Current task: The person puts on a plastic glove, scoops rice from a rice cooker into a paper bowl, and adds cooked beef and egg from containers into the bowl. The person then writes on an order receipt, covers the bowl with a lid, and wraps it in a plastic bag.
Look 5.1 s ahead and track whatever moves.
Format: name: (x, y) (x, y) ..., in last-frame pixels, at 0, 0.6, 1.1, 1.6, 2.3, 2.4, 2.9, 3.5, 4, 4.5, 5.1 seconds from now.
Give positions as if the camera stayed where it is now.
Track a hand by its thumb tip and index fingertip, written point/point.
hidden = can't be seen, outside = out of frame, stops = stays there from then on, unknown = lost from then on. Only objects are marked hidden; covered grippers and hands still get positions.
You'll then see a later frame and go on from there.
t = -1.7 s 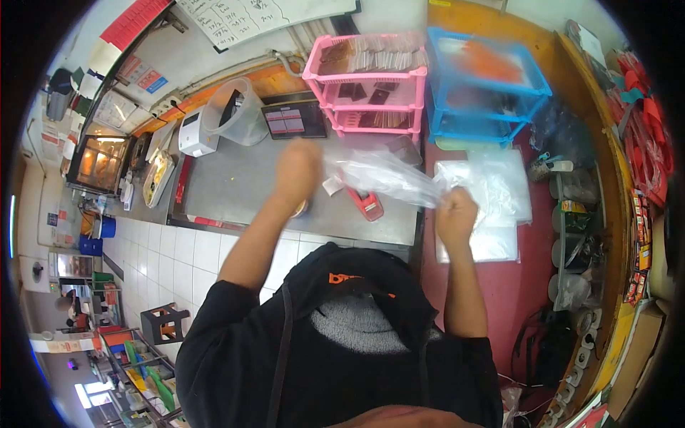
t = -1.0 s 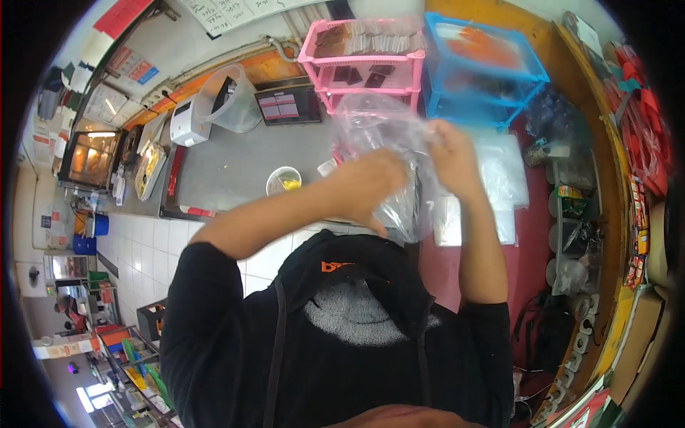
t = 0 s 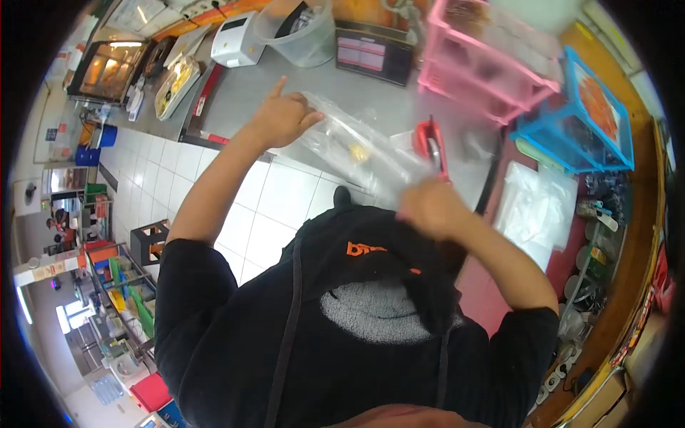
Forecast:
clear plastic bag: (362, 148) (313, 116) (327, 132) (307, 125) (286, 115) (291, 107) (291, 107) (291, 107) (291, 107) (291, 107) (339, 134)
blue and white paper bowl: (352, 150) (343, 144) (365, 127) (314, 122) stops
clear round lid: hidden hidden hidden hidden hidden hidden hidden hidden (587, 348) (318, 83) (308, 147)
left hand: (321, 123)/(311, 122) (272, 126)/(271, 122) (279, 142)/(278, 132) (286, 135)/(280, 125) (231, 87)/(236, 89) (224, 76)/(233, 76) (238, 64)/(241, 67) (245, 62)/(249, 69) (245, 63)/(256, 63) (232, 81)/(248, 69) (193, 102)/(225, 81)
right hand: (403, 211)/(412, 197) (330, 147)/(325, 103) (342, 135)/(362, 93) (305, 126)/(309, 91) (317, 87)/(318, 78) (321, 85)/(328, 73) (565, 304)/(564, 303) (577, 339)/(576, 345) (582, 364)/(582, 364) (319, 100)/(318, 93) (289, 132)/(291, 133)

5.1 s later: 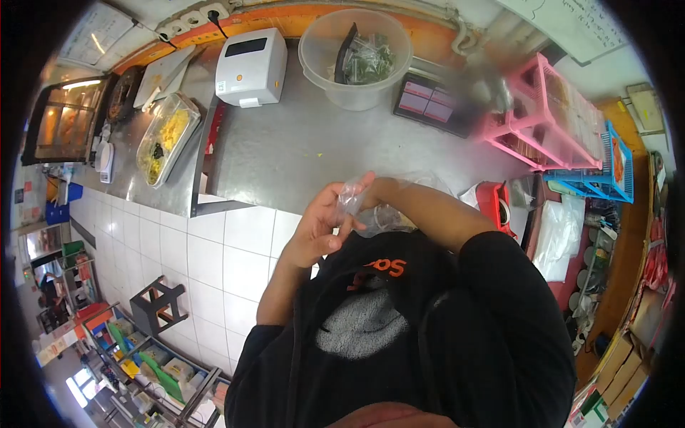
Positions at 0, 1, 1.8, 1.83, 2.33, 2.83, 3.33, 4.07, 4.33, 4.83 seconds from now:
clear plastic bag: (401, 190) (374, 196) (371, 195) (370, 187) (384, 163) (428, 197) (470, 136) (499, 162) (500, 166) (491, 210)
blue and white paper bowl: (383, 218) (383, 218) (394, 187) (393, 182) (386, 189) (387, 203) (415, 155) (412, 218) (427, 206) (462, 232)
clear round lid: (383, 216) (391, 193) (387, 188) (387, 184) (379, 192) (395, 183) (431, 162) (417, 172) (427, 180) (448, 206)
left hand: (338, 241)/(358, 185) (310, 205)/(323, 168) (428, 240)/(435, 225) (418, 232)/(428, 207) (376, 195)/(384, 167) (404, 205)/(407, 171) (391, 209)/(390, 145) (384, 212)/(358, 201) (348, 221)/(374, 119) (415, 226)/(402, 138)
right hand: (350, 196)/(349, 195) (416, 219)/(432, 211) (410, 188)/(385, 173) (414, 184)/(388, 171) (385, 197)/(389, 170) (381, 195)/(382, 184) (454, 147)/(434, 103) (468, 167)/(445, 101) (486, 158)/(440, 109) (468, 186)/(454, 126)

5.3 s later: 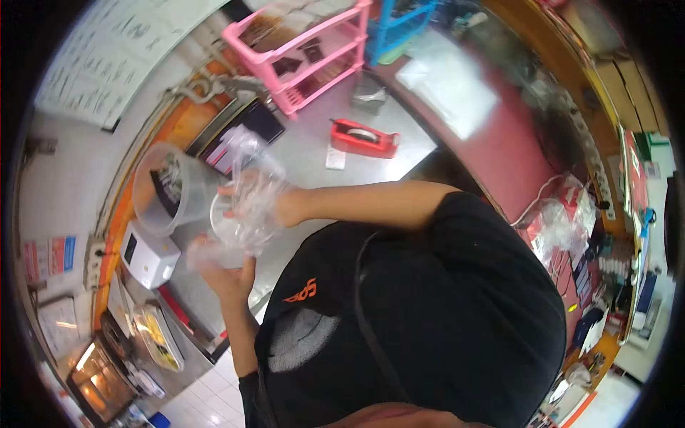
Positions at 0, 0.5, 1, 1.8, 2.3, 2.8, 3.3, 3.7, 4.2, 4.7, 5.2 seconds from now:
clear plastic bag: (252, 187) (290, 197) (287, 208) (289, 212) (279, 212) (286, 219) (328, 213) (304, 200) (253, 226) (231, 285) (220, 329)
blue and white paper bowl: (238, 219) (316, 216) (310, 204) (310, 203) (309, 202) (310, 203) (299, 199) (308, 203) (268, 178) (181, 194) (172, 240)
clear round lid: (237, 219) (281, 210) (308, 205) (310, 203) (309, 202) (310, 203) (297, 198) (307, 203) (268, 178) (183, 195) (176, 245)
small white cable tie: hidden hidden hidden hidden (376, 89) hidden hidden hidden (279, 187) (213, 215) hidden
left hand: (255, 251)/(217, 240) (307, 200)/(299, 196) (305, 208)/(302, 209) (308, 207)/(306, 207) (306, 203)/(301, 204) (309, 208)/(299, 205) (317, 208)/(311, 197) (305, 204)/(299, 201) (278, 201)/(271, 195) (245, 264)/(224, 248) (234, 309)/(220, 293)
right hand: (249, 229)/(225, 214) (305, 208)/(289, 195) (370, 90)/(366, 89) (367, 86)/(369, 83) (376, 76)/(377, 73) (353, 106)/(348, 104) (311, 195)/(307, 195) (315, 191)/(309, 193) (285, 183)/(280, 176) (234, 212)/(216, 203) (212, 265)/(195, 259)

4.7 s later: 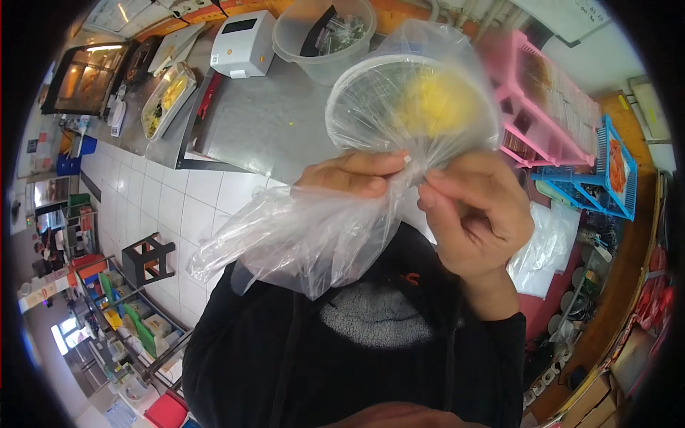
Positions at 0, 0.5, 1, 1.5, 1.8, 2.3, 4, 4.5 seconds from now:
clear plastic bag: (337, 219) (270, 222) (254, 151) (282, 129) (356, 167) (487, 324) outside outside
blue and white paper bowl: (412, 105) (343, 107) (303, 166) (322, 161) (374, 218) (456, 341) outside outside
clear round lid: (412, 109) (340, 116) (303, 166) (322, 161) (374, 218) (456, 341) outside outside
white order receipt: (436, 183) (436, 183) (436, 183) (436, 183) (436, 183) (436, 183) (431, 170) (489, 294)
left hand: (362, 215)/(377, 191) (295, 219)/(305, 197) (291, 168)/(299, 169) (308, 157)/(319, 159) (345, 184)/(356, 185) (472, 320)/(469, 322) (435, 170)/(436, 159) (488, 303)/(508, 294)
right hand: (423, 187)/(436, 172) (340, 178)/(340, 157) (325, 178)/(325, 174) (339, 179)/(347, 174) (374, 220)/(384, 218) (462, 339)/(460, 332) outside (405, 427)/(403, 424)

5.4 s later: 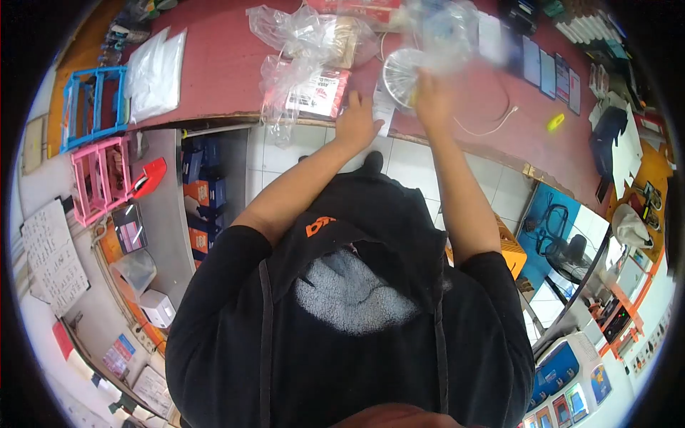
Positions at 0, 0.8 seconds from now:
clear plastic bag: (437, 45) (241, 127)
blue and white paper bowl: (407, 77) (257, 144)
clear round lid: (407, 76) (257, 144)
white order receipt: (383, 112) (257, 175)
left hand: (382, 123)/(369, 102) (264, 241)/(253, 237)
right hand: (418, 72)/(418, 79) (399, 161)/(405, 146)

